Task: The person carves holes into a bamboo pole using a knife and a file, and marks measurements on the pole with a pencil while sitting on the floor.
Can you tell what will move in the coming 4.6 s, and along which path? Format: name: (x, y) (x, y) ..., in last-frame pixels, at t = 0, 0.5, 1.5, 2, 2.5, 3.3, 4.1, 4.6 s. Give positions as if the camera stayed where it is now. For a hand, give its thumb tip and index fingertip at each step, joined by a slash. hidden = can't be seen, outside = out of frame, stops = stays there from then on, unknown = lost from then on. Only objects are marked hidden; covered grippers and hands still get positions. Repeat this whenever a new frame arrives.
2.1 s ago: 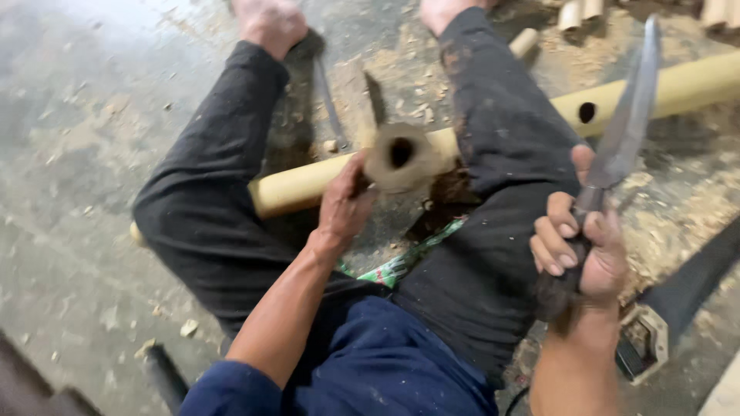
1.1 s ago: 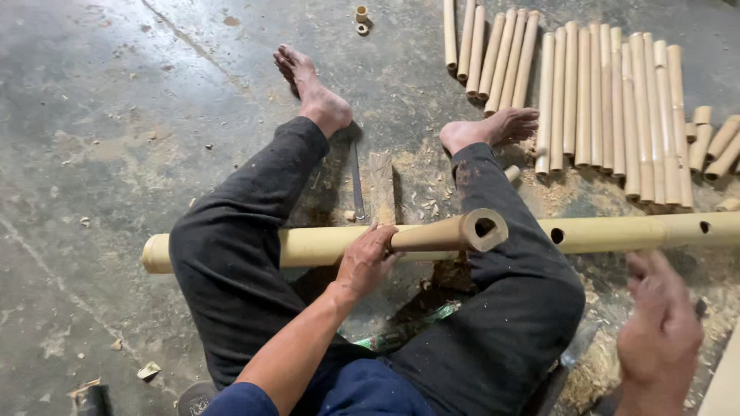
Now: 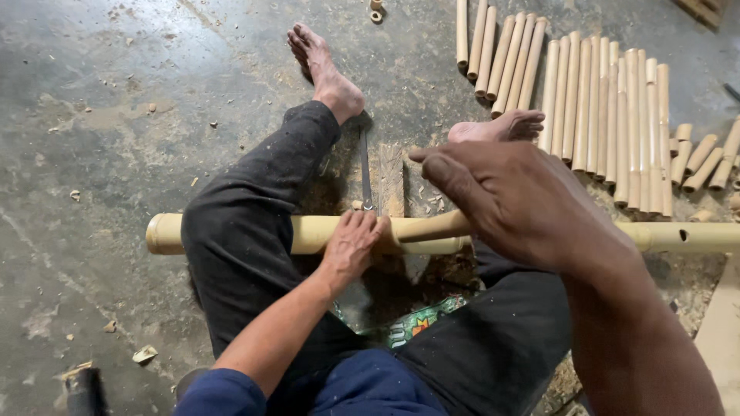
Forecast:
short hollow bamboo tube: (437, 226) (419, 127) (379, 125) (370, 132) (396, 194) (447, 313) (404, 216) (465, 201)
long bamboo pole with holes: (538, 236) (551, 234) (563, 229) (555, 230) (558, 230) (564, 232) (566, 233) (591, 232)
left hand: (385, 252)/(387, 220) (369, 259)/(370, 223) (396, 250)/(394, 225) (378, 252)/(380, 222) unknown

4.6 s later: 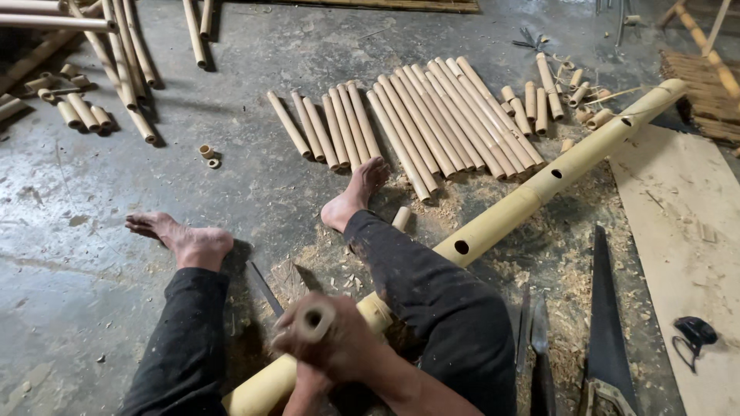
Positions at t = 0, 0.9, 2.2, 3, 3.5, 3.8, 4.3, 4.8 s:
short hollow bamboo tube: (314, 322) (243, 278) (265, 287) stops
long bamboo pole with holes: (459, 250) (466, 255) (442, 253) (435, 248) (431, 249) stops
carving knife with dark handle: (540, 347) (540, 347) (389, 330) (344, 318) (306, 332) (302, 371) (261, 377) (288, 376)
left hand: (179, 181)/(139, 237) (271, 310)/(270, 320) (341, 359)/(296, 339) (332, 349)/(297, 334) (323, 349)/(293, 336) (328, 360)/(292, 334) (321, 363)/(295, 333) (332, 363)/(292, 339)
right hand: (270, 356)/(276, 333) (543, 307)/(547, 293) (443, 372)/(409, 327) (381, 370)/(351, 348) (360, 379)/(339, 346) outside/(338, 390) outside/(319, 374) outside/(340, 380)

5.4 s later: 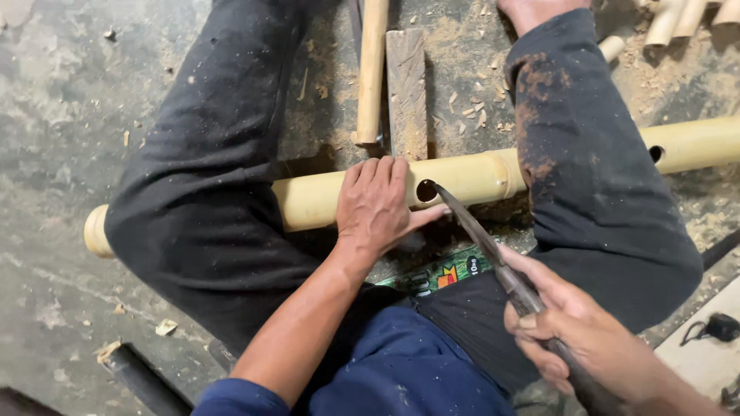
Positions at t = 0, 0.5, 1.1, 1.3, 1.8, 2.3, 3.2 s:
long bamboo pole with holes: (657, 150) (666, 158) (664, 160) (498, 175) (658, 153) (657, 155) (662, 158)
carving knife with dark handle: (515, 283) (477, 304) (537, 234) (490, 138) (500, 129) (492, 146) (511, 166)
left hand: (449, 208)/(401, 179) (424, 218)/(404, 171) (430, 227)/(422, 167) (474, 240)/(430, 173) (475, 218)/(443, 188) (475, 225)/(446, 186) (465, 217)/(428, 194)
right hand: (523, 324)/(493, 247) (474, 321)/(464, 244) (594, 269)/(589, 227) (488, 127)/(522, 67) (535, 12)/(555, 19) (495, 80)/(496, 88) (474, 189)/(491, 177)

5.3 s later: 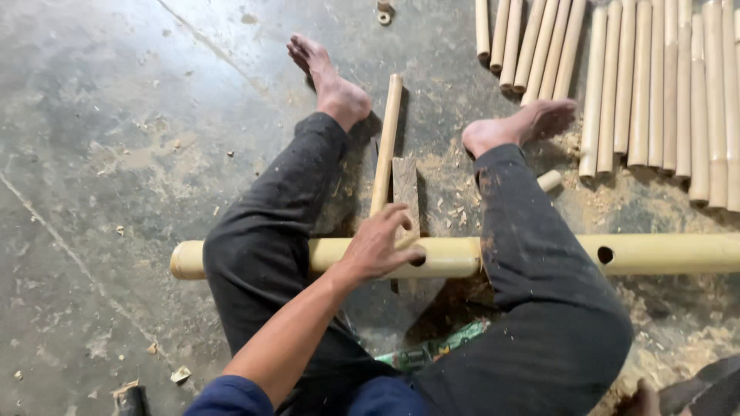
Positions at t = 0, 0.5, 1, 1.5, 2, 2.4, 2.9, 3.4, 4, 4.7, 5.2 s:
short hollow bamboo tube: (387, 148) (387, 144) (394, 140) (395, 221) (429, 231) (440, 226) (428, 253) (409, 273) (400, 274) (435, 234) (410, 145)
long bamboo pole with holes: (599, 254) (599, 254) (599, 254) (599, 254) (599, 254) (599, 254) (599, 254) (599, 254) (599, 254) (681, 252) (595, 246)
carving knife with dark handle: hidden (658, 371) (657, 382) (660, 398) (634, 382) stops
left hand: (418, 254)/(404, 229) (386, 200)/(372, 189) (414, 205)/(413, 197) (424, 261)/(421, 241) (424, 262)/(421, 243) (425, 264)/(422, 234) (427, 260)/(420, 229) (424, 261)/(421, 238) (422, 259)/(417, 251) (369, 250)/(389, 229) (378, 281)/(390, 239)
right hand: (616, 290)/(629, 298) (543, 156)/(546, 124) (539, 121)/(583, 145) (596, 385)/(610, 399) (606, 371)/(619, 398) (478, 397)/(423, 188) (321, 194)/(402, 237) (307, 214)/(351, 232) (304, 226)/(340, 208) (603, 220)/(562, 197) (604, 393)/(601, 390)

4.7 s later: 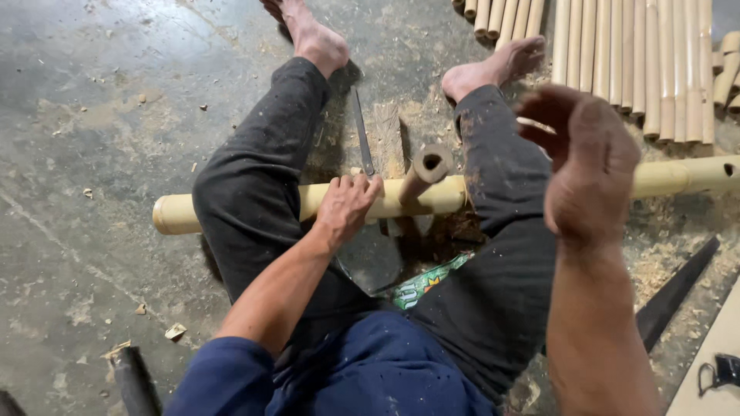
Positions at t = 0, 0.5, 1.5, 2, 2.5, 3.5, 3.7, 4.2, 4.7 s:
short hollow bamboo tube: (422, 178) (391, 89) (386, 96) (398, 79) (396, 85) (401, 95) (404, 97) stops
long bamboo pole with holes: (638, 180) (565, 184) (559, 179) (564, 175) stops
blue pencil: hidden hidden hidden (636, 224) (536, 163) (470, 186) (464, 173) (465, 177) (459, 180)
left hand: (356, 202)/(376, 180) (368, 229)/(376, 191) (373, 221)/(375, 177) (417, 70)/(406, 71) (419, 64)/(409, 74) (422, 65)/(411, 73) (426, 60)/(416, 73) stops
right hand: (588, 112)/(550, 102) (575, 310)/(571, 308) (548, 292)/(534, 288) (643, 220)/(634, 226) (488, 171)/(494, 174) (439, 177)/(432, 184) (437, 164)/(433, 167) (437, 176)/(433, 181) (435, 174)/(432, 178)

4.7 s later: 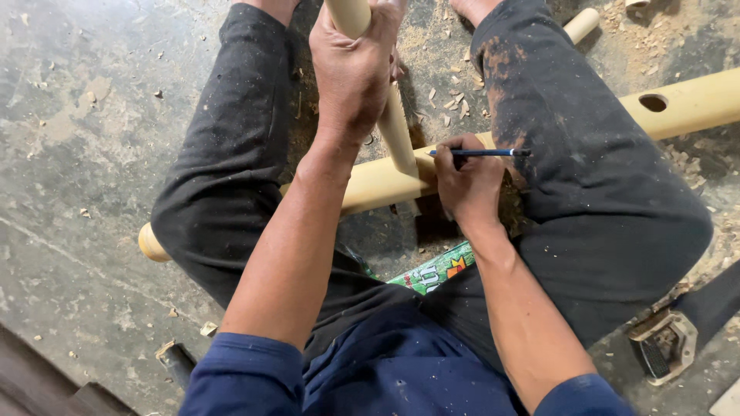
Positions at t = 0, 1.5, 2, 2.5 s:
blue pencil: (480, 153) (487, 156) (488, 158) (498, 178)
left hand: (392, 2)/(378, 24) outside/(378, 28) outside/(381, 24) (364, 211)/(361, 169)
right hand: (446, 149)/(442, 155) (446, 149)/(440, 154) (447, 151)/(441, 157) (467, 151)/(466, 144)

